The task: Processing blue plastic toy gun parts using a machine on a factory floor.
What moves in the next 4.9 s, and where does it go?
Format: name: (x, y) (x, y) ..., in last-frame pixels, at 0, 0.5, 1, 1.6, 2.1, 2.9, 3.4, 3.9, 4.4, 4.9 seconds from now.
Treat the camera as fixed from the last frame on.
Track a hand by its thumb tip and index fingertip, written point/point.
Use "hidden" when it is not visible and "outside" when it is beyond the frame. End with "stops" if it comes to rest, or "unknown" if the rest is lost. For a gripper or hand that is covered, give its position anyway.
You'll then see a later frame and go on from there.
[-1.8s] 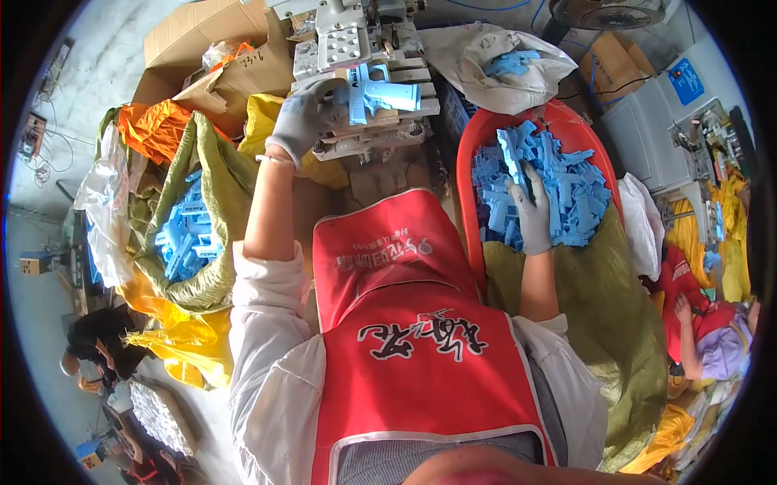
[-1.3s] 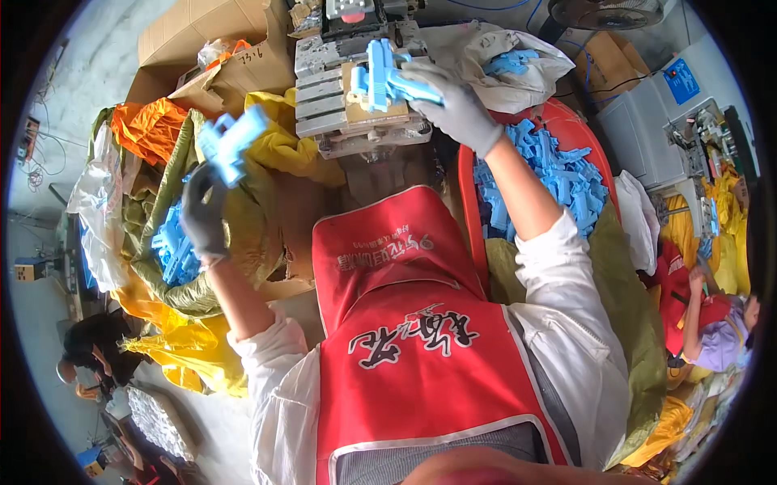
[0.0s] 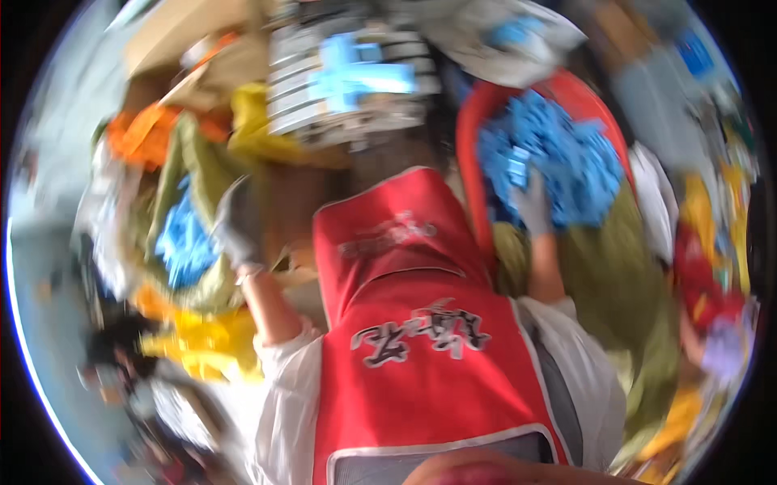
blue plastic toy gun: (354, 75) (354, 75) (354, 75) (347, 72) (188, 188) hidden hidden hidden hidden hidden
blue plastic toy gun: (520, 166) (533, 148) (539, 140) (511, 87) (357, 72) stops
blue plastic toy gun: hidden hidden hidden hidden hidden hidden hidden hidden (507, 214) (530, 217)
left hand: (250, 198)/(245, 181) (258, 176)/(254, 165) (303, 120)/(295, 103) (322, 96)/(312, 74) (193, 220)/(183, 213) (204, 197)/(199, 187) (211, 209)/(207, 197) (233, 203)/(228, 189) (253, 193)/(249, 178) (294, 114)/(291, 96)
right hand: (512, 185)/(527, 163) (537, 166)/(540, 155) (545, 170)/(549, 156) (518, 132)/(518, 103) (398, 91)/(372, 66) (538, 209)/(543, 193) (561, 179)/(570, 175) (522, 207)/(531, 181) (514, 212)/(519, 190) (554, 212)/(549, 196)

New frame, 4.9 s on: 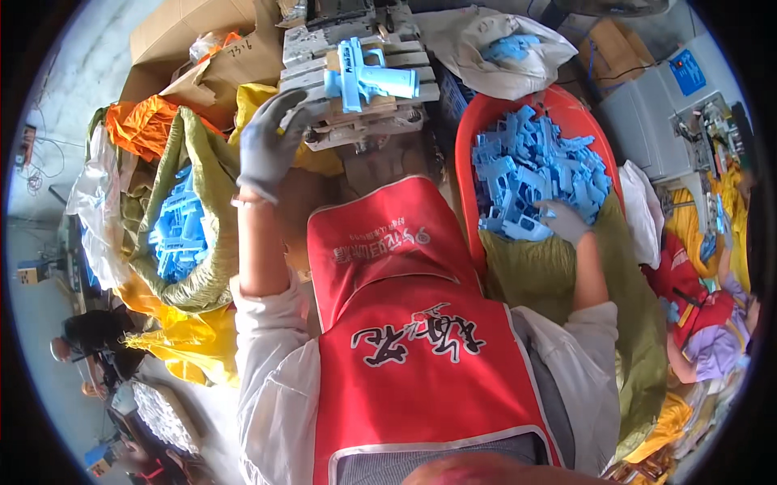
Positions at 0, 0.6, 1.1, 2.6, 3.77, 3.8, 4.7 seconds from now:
blue plastic toy gun: (365, 78) (249, 95) (177, 179) hidden hidden hidden hidden
blue plastic toy gun: (520, 226) (410, 66) (366, 79) (368, 79) (181, 217) (180, 206) hidden
blue plastic toy gun: hidden hidden hidden (564, 180) (380, 77) (383, 76) (369, 79)
left hand: (303, 112)/(301, 94) (233, 133)/(224, 116) (179, 219)/(175, 208) (247, 161)/(247, 147) (162, 227)/(152, 224) (164, 226)/(154, 222) (215, 194)/(212, 183)
right hand: (543, 221)/(538, 205) (460, 80)/(456, 61) (420, 93)/(415, 67) (582, 177)/(581, 171) (414, 85)/(405, 71) (415, 85)/(407, 71) (532, 230)/(522, 216)

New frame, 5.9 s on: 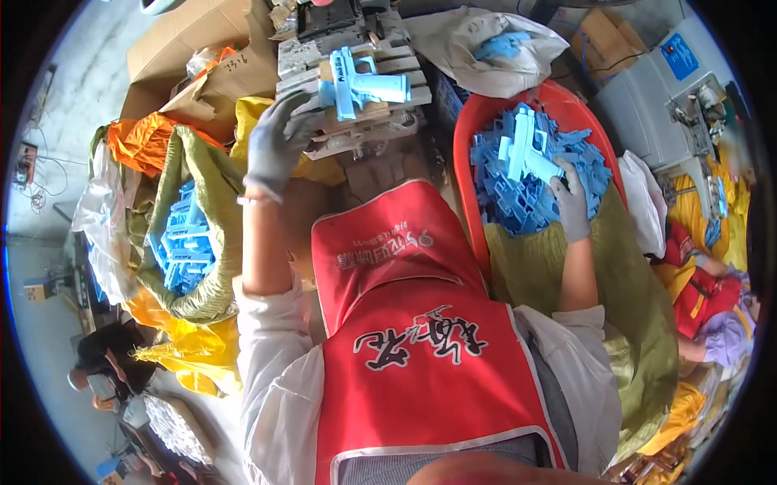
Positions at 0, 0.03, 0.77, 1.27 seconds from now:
blue plastic toy gun: (358, 85) (358, 85) (191, 179) (187, 228)
blue plastic toy gun: (527, 150) (527, 148) (364, 82) (353, 78)
left hand: (308, 119)/(306, 97) (315, 114)/(313, 91) (190, 219)/(182, 209) (157, 241)/(156, 233)
right hand: (552, 180)/(552, 161) (553, 177)/(552, 158) (401, 88)/(388, 77) (529, 128)/(526, 118)

